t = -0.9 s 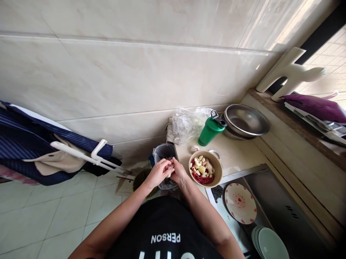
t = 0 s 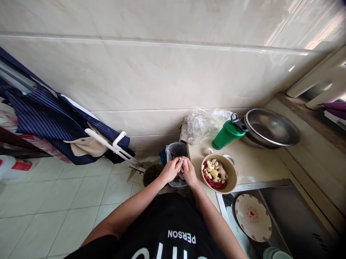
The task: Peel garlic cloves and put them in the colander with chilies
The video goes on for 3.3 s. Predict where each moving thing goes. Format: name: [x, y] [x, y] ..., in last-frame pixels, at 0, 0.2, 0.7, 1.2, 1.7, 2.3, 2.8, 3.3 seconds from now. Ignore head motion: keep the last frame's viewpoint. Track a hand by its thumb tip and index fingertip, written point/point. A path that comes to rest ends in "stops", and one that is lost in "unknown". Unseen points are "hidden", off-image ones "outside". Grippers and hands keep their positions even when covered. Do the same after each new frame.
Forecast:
left hand: [183, 161]/[184, 165] [183, 161]/[184, 165] [184, 164]/[182, 159] [183, 162]/[184, 161] [180, 158]/[184, 157] [180, 155]/[182, 158] [183, 160]/[181, 162] [178, 157]/[179, 156]

